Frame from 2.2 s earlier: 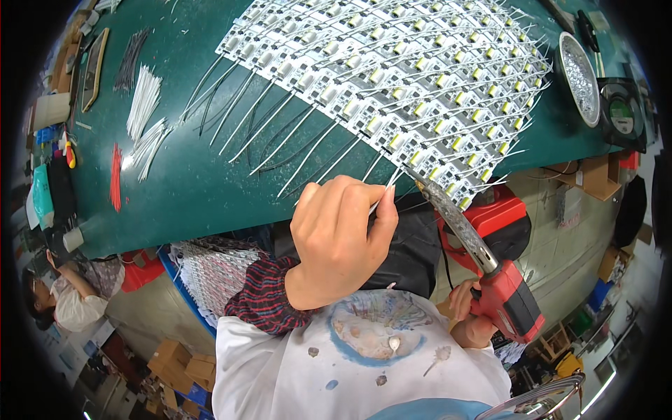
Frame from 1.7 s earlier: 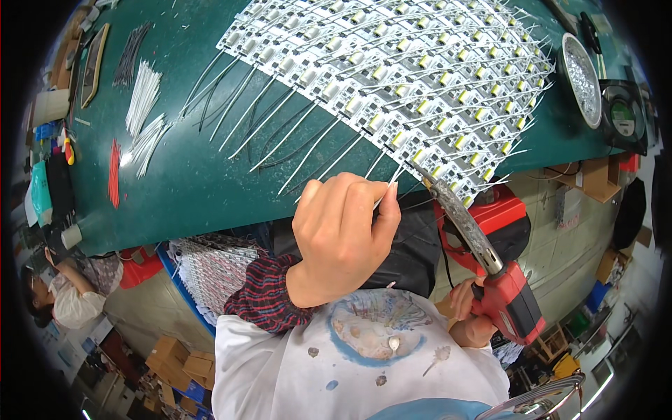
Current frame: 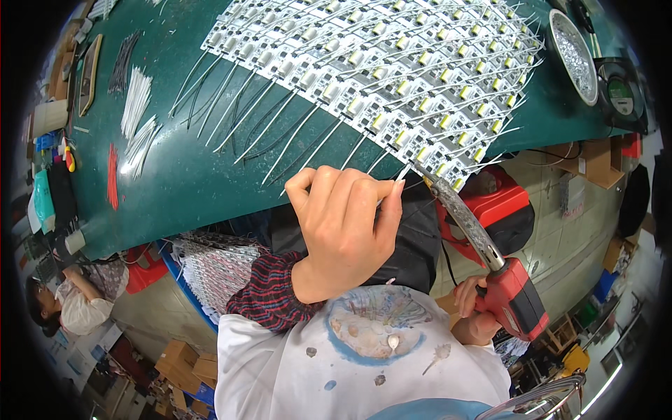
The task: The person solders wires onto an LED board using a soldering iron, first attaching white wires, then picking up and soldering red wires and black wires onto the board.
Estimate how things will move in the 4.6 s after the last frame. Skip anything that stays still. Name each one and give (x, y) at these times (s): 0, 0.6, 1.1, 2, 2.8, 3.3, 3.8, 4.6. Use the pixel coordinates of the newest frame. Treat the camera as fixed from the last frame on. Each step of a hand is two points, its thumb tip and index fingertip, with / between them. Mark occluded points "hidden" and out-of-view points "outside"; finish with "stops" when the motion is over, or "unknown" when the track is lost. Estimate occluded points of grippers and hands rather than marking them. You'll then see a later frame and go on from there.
red soldering gun: (507, 289) (509, 290) (520, 296) (512, 297) (517, 307) (515, 305) (527, 300) (532, 186)
white LED board panel: (397, 59) (397, 59) (397, 59) (397, 59) (397, 59) (397, 59) (397, 59) (390, 31)
small bunch of white wires: (401, 175) (400, 175) (419, 193) hidden (435, 202) (434, 200) (433, 199) (154, 134)
left hand: (395, 185)/(383, 194) (393, 184)/(382, 194) (406, 202)/(406, 206) unknown
right hand: (480, 317)/(469, 307) (480, 327)/(469, 309) (489, 332)/(476, 309) (488, 337)/(483, 302) (501, 340)/(491, 289) (491, 340)/(489, 296) (500, 339)/(483, 292) (521, 234)/(494, 178)

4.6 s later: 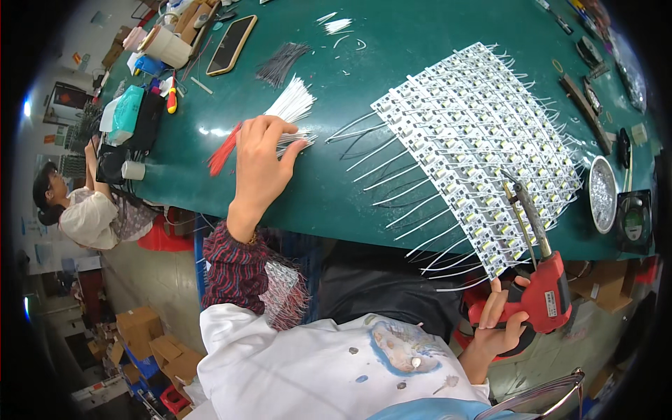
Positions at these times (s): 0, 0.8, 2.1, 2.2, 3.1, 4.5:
red soldering gun: (544, 283) (549, 285) (548, 287) (553, 292) (530, 300) (498, 238)
small bunch of red wires: hidden (234, 136) (384, 99) (387, 104) (378, 137) (384, 145)
left hand: (297, 140)/(291, 131) (227, 143)/(224, 139) (384, 106)/(377, 109) (386, 113)/(379, 116) (375, 141)/(365, 146) (378, 151)/(368, 156)
right hand: (529, 314)/(520, 275) (529, 310)/(528, 276) (526, 310)/(524, 274) (529, 313)/(530, 278) (479, 342)/(505, 279) (471, 283)/(469, 240)

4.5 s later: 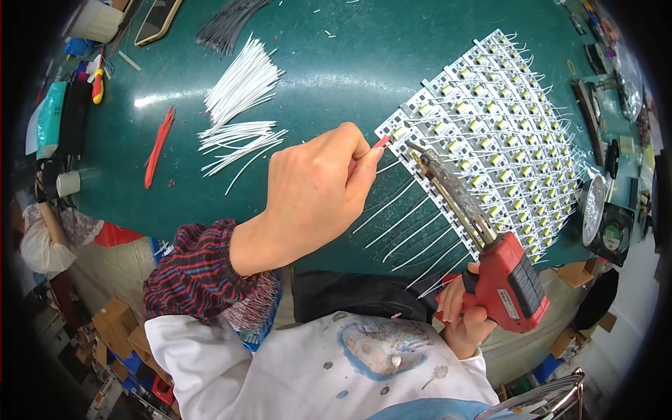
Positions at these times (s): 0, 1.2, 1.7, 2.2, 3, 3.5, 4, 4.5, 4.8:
red soldering gun: (504, 268) (499, 281) (506, 285) (517, 300) (493, 302) (502, 302) (513, 318) (499, 306) (503, 309)
small bunch of red wires: (379, 145) (391, 165) (391, 164) (408, 186) (405, 184) (406, 183) (423, 201) stops
left hand: (371, 151)/(357, 160) (387, 174)/(376, 183) (385, 172)/(376, 183) (395, 193)/(393, 193) (399, 191)/(391, 200) (398, 192)/(389, 197) (414, 207)/(406, 217) stops
right hand: (478, 321)/(468, 257) (475, 336)/(464, 281) (481, 338)/(471, 268) (493, 348)/(484, 285) (473, 326)/(460, 317) (457, 341)/(455, 317) (479, 369)/(481, 305) (479, 348)/(466, 309) (474, 354)/(473, 295)

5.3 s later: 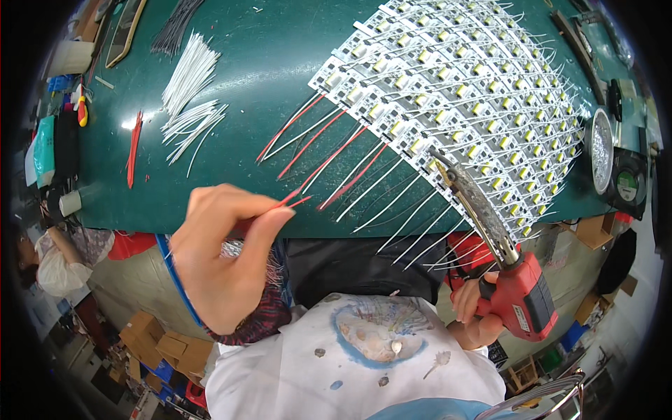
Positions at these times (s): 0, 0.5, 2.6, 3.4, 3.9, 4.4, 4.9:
red soldering gun: (519, 283) (503, 285) (509, 300) (520, 304) (507, 303) (509, 308) (518, 314)
small bunch of red wires: (288, 201) (399, 167) (416, 179) (438, 212) (429, 196) (428, 195) (442, 221)
left hand: (303, 206)/(296, 211) (388, 175)/(383, 187) (408, 187)/(402, 199) (422, 218)/(419, 224) (419, 206)/(413, 215) (416, 203)/(413, 214) (424, 223)/(422, 227)
right hand: (488, 342)/(485, 266) (473, 335)/(467, 283) (461, 329)/(467, 327) (500, 348)/(494, 285) (482, 359)/(475, 298) (479, 359)/(477, 296) (492, 364)/(489, 299)

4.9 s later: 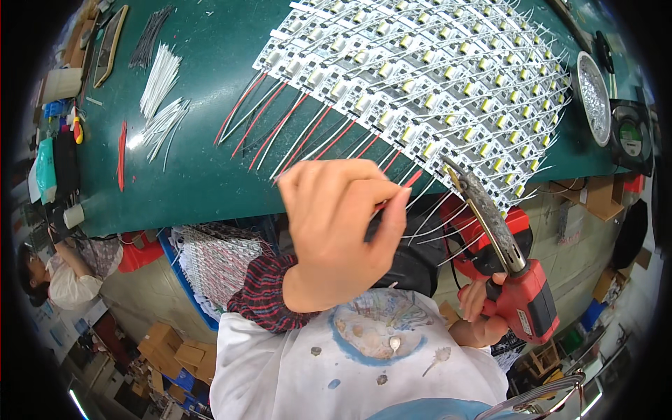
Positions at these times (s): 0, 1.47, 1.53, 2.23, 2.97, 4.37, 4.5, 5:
red soldering gun: (523, 290) (528, 296) (528, 299) (507, 301) (513, 299) (609, 241) (597, 272) (522, 293)
small bunch of red wires: (410, 182) (437, 195) (434, 191) (430, 185) (428, 185) (417, 188) (426, 186) (430, 187)
left hand: (391, 186)/(385, 190) (418, 201)/(415, 207) (420, 197)/(416, 207) (414, 191)/(413, 206) (414, 192)/(414, 208) (408, 197)/(403, 209) (416, 194)/(412, 207) (414, 191)/(414, 207)
right hand: (496, 350)/(487, 274) (510, 341)/(502, 273) (509, 341)/(502, 273) (476, 328)/(472, 318) (484, 336)/(474, 306) (592, 248)/(595, 215) (576, 302)/(584, 241) (507, 333)/(493, 281)

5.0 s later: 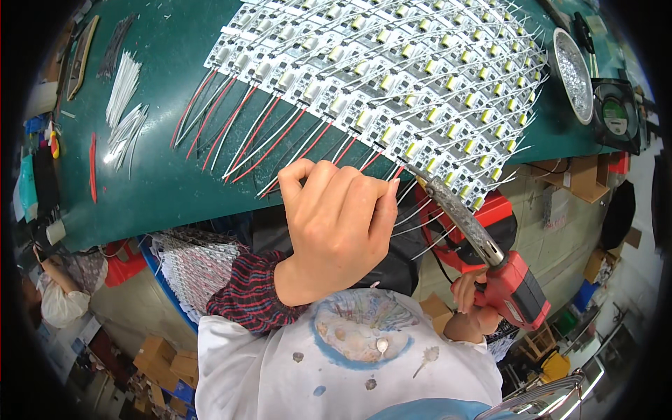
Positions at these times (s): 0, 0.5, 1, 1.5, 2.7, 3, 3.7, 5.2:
red soldering gun: (509, 281) (512, 282) (524, 289) (505, 290) (550, 222) (542, 216) (531, 255) (528, 261)
white LED board panel: (397, 76) (397, 76) (397, 76) (397, 76) (383, 37) (370, 31) (380, 44) (380, 44)
small bunch of red wires: (397, 174) (397, 174) (419, 198) (411, 186) hidden hidden hidden hidden
small bunch of red wires: hidden hidden hidden hidden (91, 151) (98, 144) (123, 137) (204, 129)
left hand: (380, 181)/(380, 197) (379, 182)/(380, 196) (400, 206)/(404, 206) (396, 192)/(397, 196) (101, 163)/(87, 151) (95, 160)/(93, 167) (118, 150)/(121, 148) (157, 144)/(223, 88)
right hand: (496, 325)/(477, 271) (494, 334)/(480, 268) (514, 333)/(497, 273) (490, 336)/(471, 288) (539, 264)/(519, 189) (528, 263)/(509, 190) (511, 304)/(496, 226) (509, 312)/(497, 232)

